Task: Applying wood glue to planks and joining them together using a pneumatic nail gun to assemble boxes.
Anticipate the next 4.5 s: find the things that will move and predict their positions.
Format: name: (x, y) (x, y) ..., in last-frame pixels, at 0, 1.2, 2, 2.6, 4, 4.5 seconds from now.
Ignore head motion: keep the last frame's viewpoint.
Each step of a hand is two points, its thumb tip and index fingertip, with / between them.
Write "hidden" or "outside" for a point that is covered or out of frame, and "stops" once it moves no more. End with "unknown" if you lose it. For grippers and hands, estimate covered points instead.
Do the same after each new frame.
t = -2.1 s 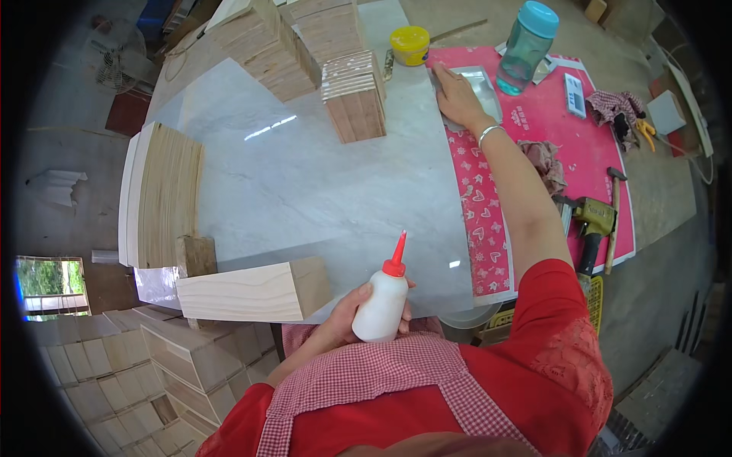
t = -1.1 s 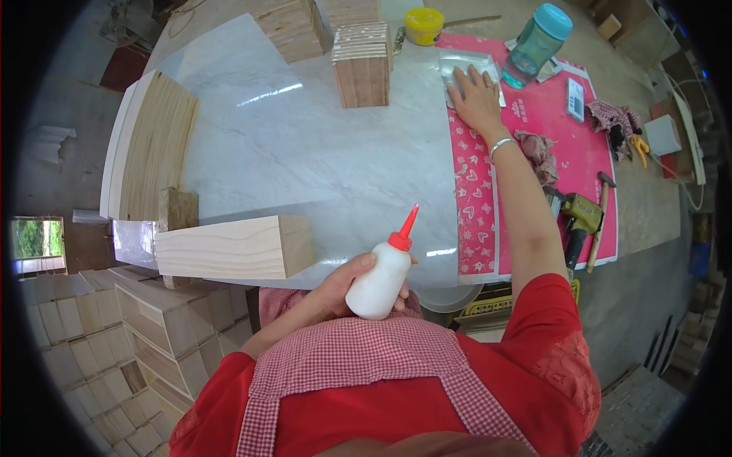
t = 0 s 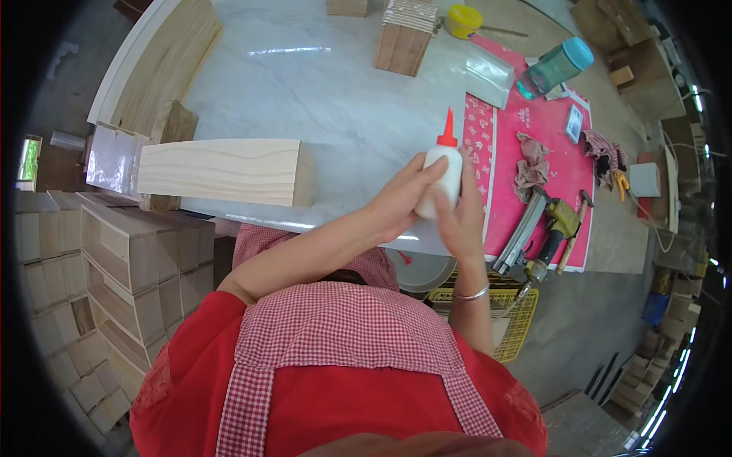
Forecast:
white glue bottle with red nozzle: (440, 177) (416, 183) (408, 182) (425, 168) (490, 117) (490, 117)
left hand: (438, 155)/(449, 157) (416, 171)/(430, 171) (408, 172)/(424, 175) (423, 153)/(434, 154) (268, 194)/(252, 123) (265, 206)/(259, 124)
right hand: (439, 179)/(457, 151) (509, 92)/(513, 92) (496, 81)/(499, 81) (483, 92)/(486, 90) (513, 150)/(514, 165) (497, 146)/(499, 162)

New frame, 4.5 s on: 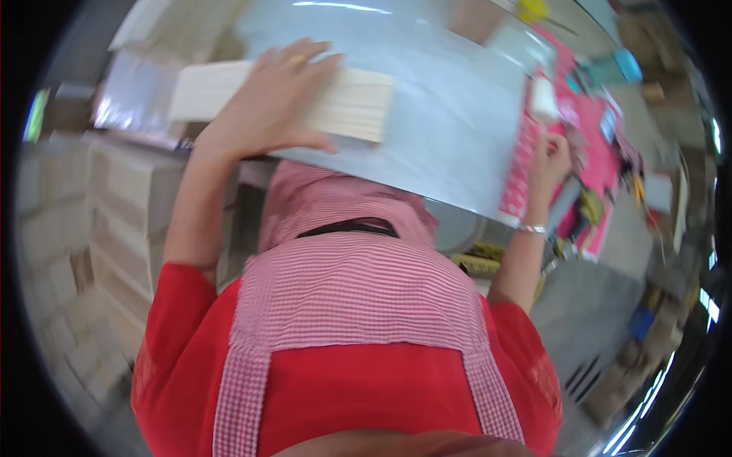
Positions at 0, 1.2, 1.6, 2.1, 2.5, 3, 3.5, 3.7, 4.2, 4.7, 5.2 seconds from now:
pneumatic nail gun: (583, 216) (604, 196) (599, 185) (541, 181) (543, 188) (543, 188) (543, 188) (543, 188) (541, 185) (563, 177) (497, 156)
left hand: (328, 143)/(337, 56) (377, 144)/(389, 67) (372, 137)/(394, 69) (371, 139)/(393, 69) (365, 138)/(390, 74) (357, 141)/(382, 77) (366, 145)/(389, 76) (354, 142)/(378, 76) (361, 142)/(383, 78) (371, 138)/(390, 75) (382, 137)/(396, 73)
right hand: (546, 128)/(543, 142) (597, 204)/(607, 202) (586, 195)/(604, 197) (538, 196)/(561, 182) (386, 179)/(400, 139) (362, 192)/(380, 142) (368, 148)/(413, 85) (350, 181)/(392, 109) (529, 208)/(552, 196) (547, 197)/(558, 190) (503, 185)/(514, 145)

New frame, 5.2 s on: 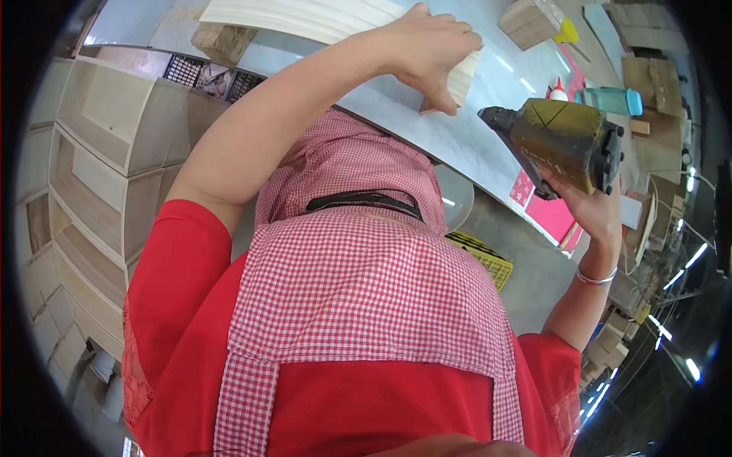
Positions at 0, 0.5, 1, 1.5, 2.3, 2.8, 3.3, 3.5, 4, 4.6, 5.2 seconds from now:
pneumatic nail gun: (557, 146) (548, 126) (546, 122) (559, 82) (610, 150) (564, 205) stops
long wooden plank with end piece: (349, 23) (355, 28) (345, 25) (343, 29) (355, 30) (365, 32) (384, 33) (386, 32) (387, 45) (445, 15) (433, 69)
left hand: (442, 102)/(468, 48) (445, 104)/(464, 53) (441, 102)/(466, 47) (442, 107)/(458, 50) (446, 98)/(472, 39) (396, 39)/(398, 4) (393, 42)/(389, 9) (388, 41)/(385, 7) (379, 29)/(368, 18) outside (374, 49)/(371, 40)
right hand: (546, 172)/(559, 141) (540, 152)/(549, 122) (533, 158)/(546, 124) (550, 103)/(555, 86) (591, 157)/(607, 152) (549, 212)/(567, 212) (536, 171)/(546, 174) (535, 175)/(548, 175) (530, 182)/(541, 181) (545, 130)/(540, 138) (546, 101)/(564, 112)

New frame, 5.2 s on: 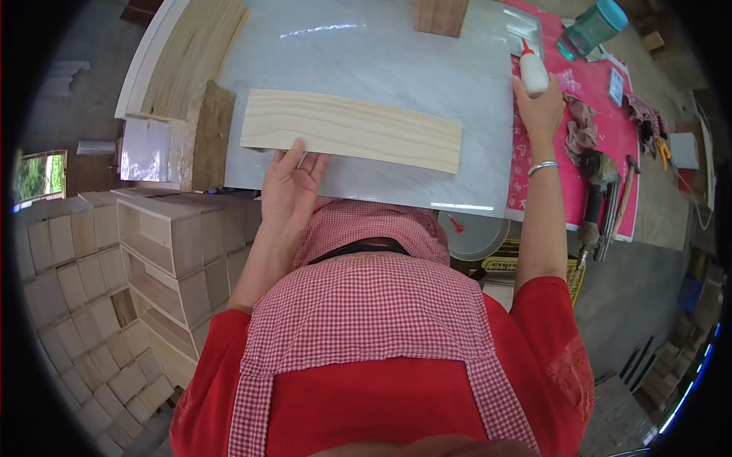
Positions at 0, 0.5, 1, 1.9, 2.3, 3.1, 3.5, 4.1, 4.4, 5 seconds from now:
small wooden end panel: (439, 17) (439, 17) (443, 8) (481, 155) (449, 138) (445, 141) (445, 141) (453, 142) stops
left hand: (295, 140)/(298, 128) (392, 200)/(392, 181) (392, 201)/(393, 174) (431, 172)/(447, 113) (429, 167)/(448, 98) stops
right hand: (522, 74)/(552, 74) (517, 80)/(551, 75) (412, 14)/(476, 9) (469, 160)/(485, 141) (432, 153)/(456, 114) (426, 155)/(453, 116) (425, 155)/(452, 116) (428, 179)/(466, 139) (423, 199)/(456, 163) (454, 110)/(439, 113)

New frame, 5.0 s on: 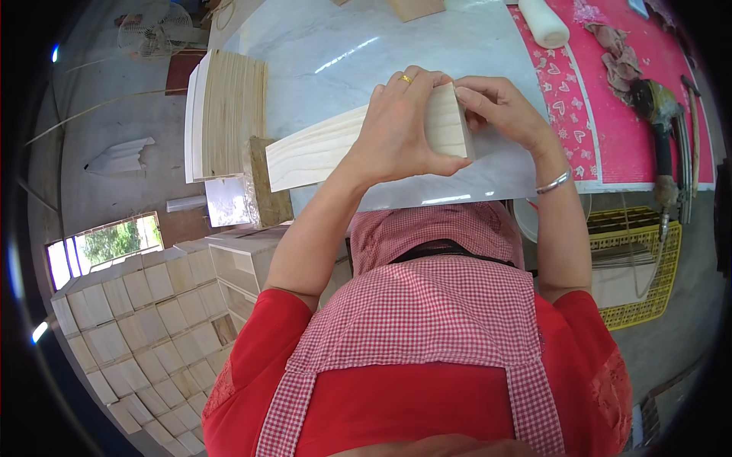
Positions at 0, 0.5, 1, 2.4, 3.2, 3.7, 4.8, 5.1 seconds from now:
pneumatic nail gun: (661, 122) (661, 122) (661, 122) (675, 116) (547, 124) (533, 105) (591, 50) (650, 96)
small wooden end panel: (465, 122) (452, 139) (455, 135) (501, 128) (505, 130) (507, 132) outside outside
left hand: (455, 160)/(444, 84) (446, 168)/(437, 94) (445, 167)/(439, 96) (472, 148)/(456, 74) unknown
right hand: (458, 92)/(450, 100) (445, 104)/(436, 106) (448, 164)/(459, 111) (667, 138)/(677, 133) (570, 164)/(567, 106) (557, 139)/(553, 84) (613, 89)/(611, 55) (659, 135)/(667, 94)

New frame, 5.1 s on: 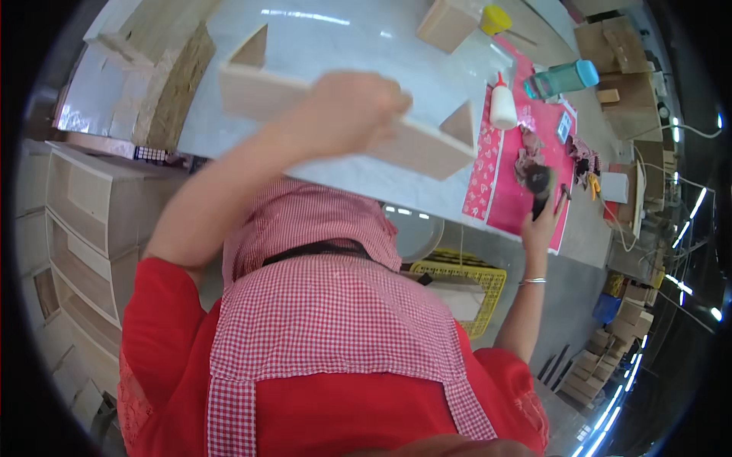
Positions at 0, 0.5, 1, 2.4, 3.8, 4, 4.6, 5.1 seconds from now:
white glue bottle with red nozzle: (502, 105) (502, 105) (544, 118) (377, 98) (415, 105) (419, 92) (339, 114) (328, 135)
pneumatic nail gun: (541, 189) (525, 204) stops
long wooden plank with end piece: (347, 119) (359, 142) (358, 138) (353, 137) (343, 142) (345, 140) (364, 151) (355, 149)
left hand: (385, 131)/(386, 112) (371, 168)/(366, 164) (377, 165)/(378, 136) (409, 171)/(403, 130) (344, 168)/(336, 166) (362, 168)/(341, 166) (378, 177)/(374, 128) (377, 161)/(371, 124)
right hand: (532, 211)/(552, 192) (497, 133)/(524, 127) (529, 120)/(548, 126) (388, 135)/(414, 88) (405, 129)/(454, 86) (435, 109)/(466, 80) (366, 103)/(385, 83) (337, 148)/(389, 92)

